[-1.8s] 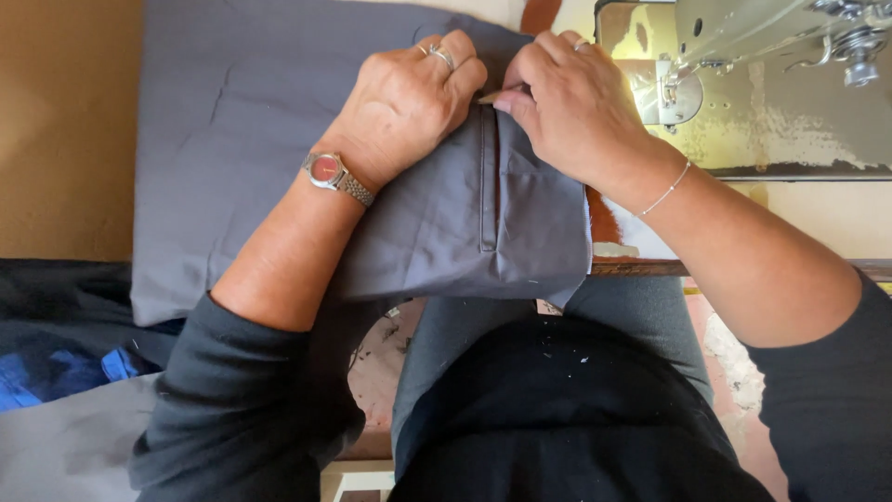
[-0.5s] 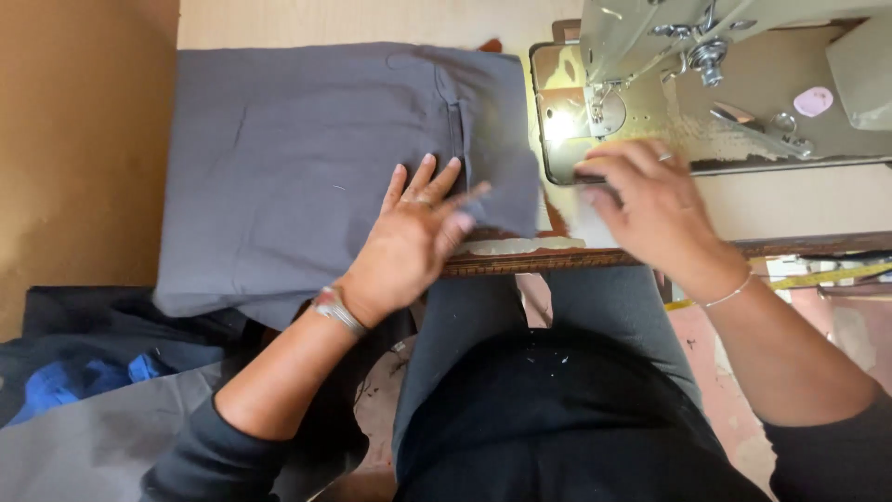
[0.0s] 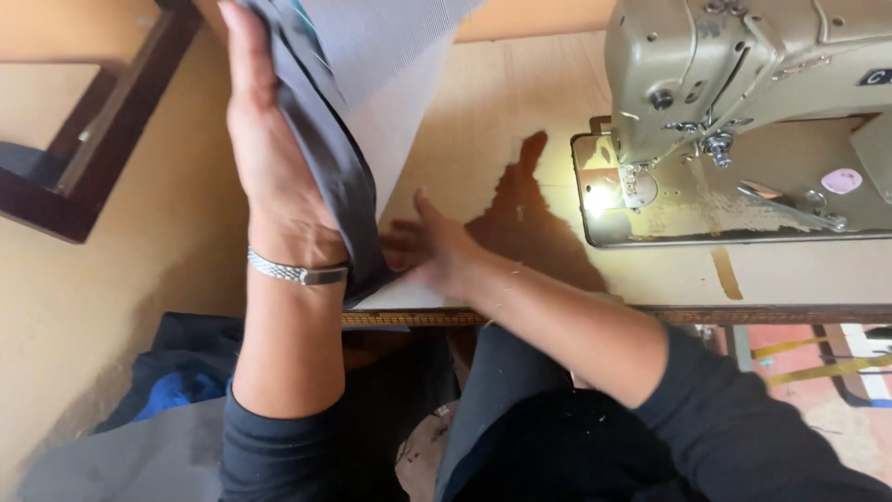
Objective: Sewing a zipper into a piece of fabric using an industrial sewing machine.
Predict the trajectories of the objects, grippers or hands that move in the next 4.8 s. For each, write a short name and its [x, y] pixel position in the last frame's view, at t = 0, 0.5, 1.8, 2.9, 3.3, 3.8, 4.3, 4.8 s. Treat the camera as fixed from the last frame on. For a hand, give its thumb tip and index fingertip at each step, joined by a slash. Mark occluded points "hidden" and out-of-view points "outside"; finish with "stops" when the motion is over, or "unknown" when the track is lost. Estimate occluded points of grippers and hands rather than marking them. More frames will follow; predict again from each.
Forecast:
gray fabric piece with white pocket lining and zipper: [348, 139] [233, 194] [518, 256] [524, 257] [520, 264] [524, 261] [520, 254] [522, 249]
left hand: [232, 3]/outside outside [607, 319]/[604, 246] [634, 238]/[606, 245] [609, 236]/[604, 242] [662, 268]/[622, 238] [631, 282]/[632, 217] [635, 280]/[630, 213]
right hand: [422, 187]/[389, 224] [374, 180]/[361, 179] [662, 294]/[648, 228] [618, 213]/[610, 219] [626, 214]/[603, 215] [627, 224]/[649, 216] [670, 243]/[701, 236] [684, 214]/[640, 207]

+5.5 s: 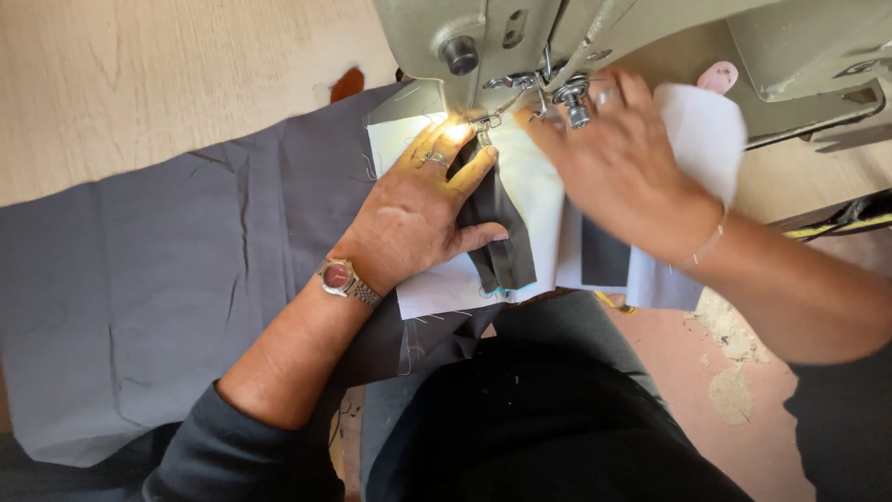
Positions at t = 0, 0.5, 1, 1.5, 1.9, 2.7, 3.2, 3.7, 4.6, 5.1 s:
gray fabric piece with white pocket lining and zipper: [355, 251] [379, 239] [381, 244] [403, 249] [383, 245] [376, 251] [376, 251] [368, 239] [364, 226] [357, 236]
left hand: [510, 238]/[492, 153] [504, 328]/[509, 268] [530, 289]/[524, 263] [536, 286]/[531, 258] [521, 265]/[524, 250] [518, 293]/[520, 279] [523, 332]/[516, 232] [491, 375]/[516, 264] [523, 277]/[493, 226] [517, 226]/[463, 120]
right hand: [559, 142]/[516, 124] [612, 295]/[582, 257] [787, 114]/[712, 67] [849, 130]/[825, 107] unknown

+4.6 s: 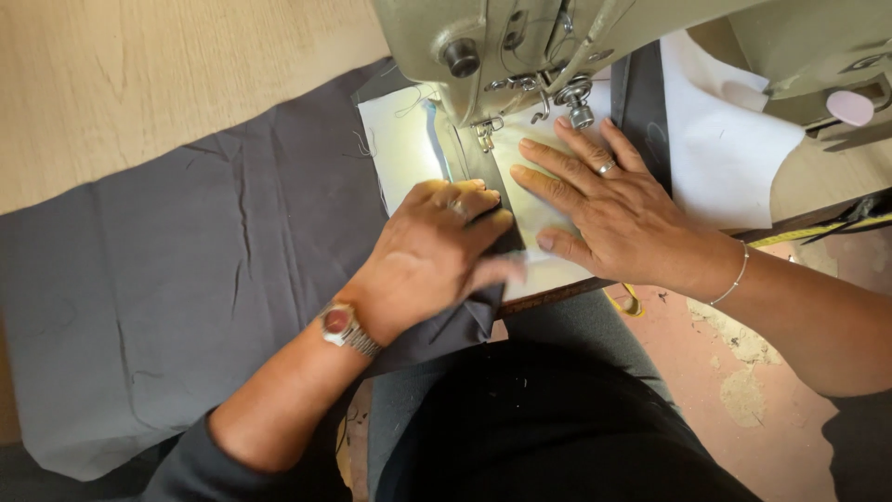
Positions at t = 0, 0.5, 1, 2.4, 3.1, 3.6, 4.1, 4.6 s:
gray fabric piece with white pocket lining and zipper: [369, 230] [367, 236] [368, 234] [369, 232] [384, 253] [371, 248] [388, 253] [382, 252]
left hand: [530, 278]/[498, 226] [523, 226]/[465, 122] [529, 227]/[469, 125] [547, 228]/[537, 195] [313, 88]/[326, 112] [540, 127]/[518, 94] [430, 95]/[429, 110] [493, 411]/[499, 416]

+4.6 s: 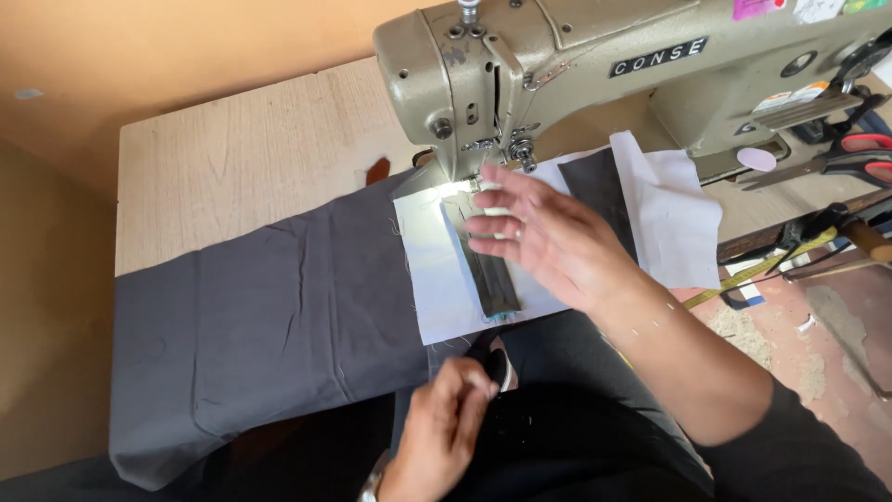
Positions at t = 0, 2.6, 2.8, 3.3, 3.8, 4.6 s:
left hand: [481, 387]/[485, 390] [462, 249]/[458, 262] [477, 209]/[482, 209] [471, 196]/[440, 217] [472, 198]/[454, 205] [471, 200]/[456, 205]
right hand: [523, 201]/[483, 172] [558, 236]/[552, 233] [509, 175]/[527, 187] [523, 172]/[539, 183] [508, 175]/[525, 175] [503, 175]/[521, 176]

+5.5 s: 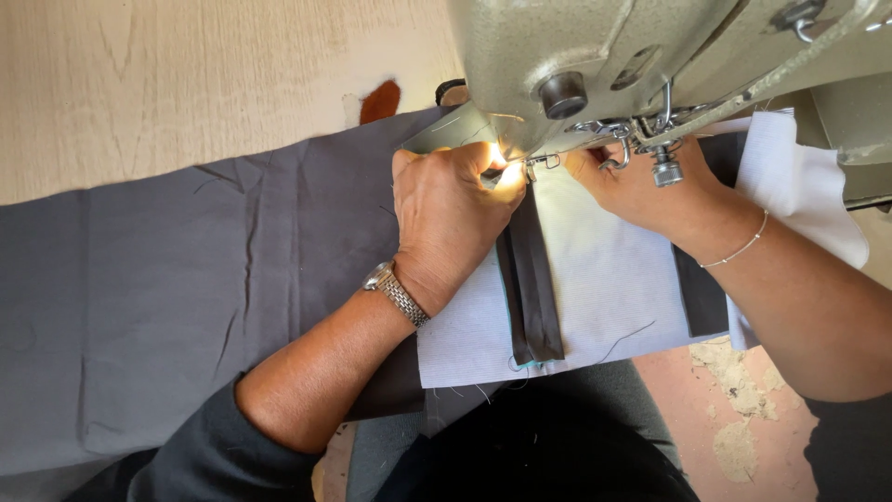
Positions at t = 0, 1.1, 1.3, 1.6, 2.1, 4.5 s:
gray fabric piece with white pocket lining and zipper: [390, 279] [390, 279] [390, 279] [390, 279] [390, 279] [376, 294]
left hand: [522, 178]/[496, 180] [517, 174]/[490, 178] [521, 172]/[493, 177] [521, 172]/[495, 175] [527, 174]/[497, 179] [525, 279]/[518, 210]
right hand: [562, 140]/[588, 145] [578, 143]/[607, 163] [585, 141]/[611, 161] [585, 140]/[611, 159] [565, 175]/[591, 193] [822, 262]/[815, 223]

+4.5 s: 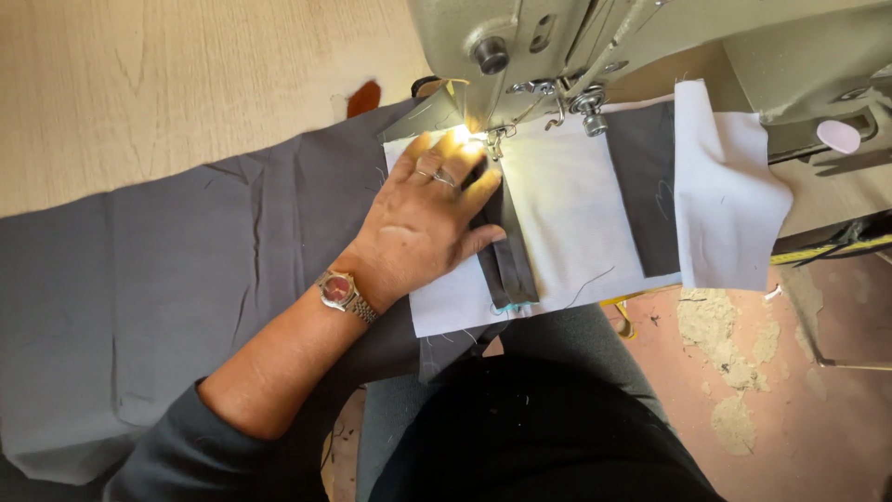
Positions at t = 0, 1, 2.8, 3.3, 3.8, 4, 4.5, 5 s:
gray fabric piece with white pocket lining and zipper: [376, 265] [374, 222] [318, 195] [327, 187] [235, 94] [206, 100] [215, 132] [207, 133]
left hand: [505, 238]/[495, 179] [499, 294]/[520, 193] [481, 236]/[471, 142] [509, 218]/[488, 125] [432, 122]/[418, 64] [422, 86]/[408, 16] [435, 60]/[462, 36] [442, 70]/[461, 8]
right hand: [750, 197]/[737, 163] [538, 231]/[524, 195] unknown

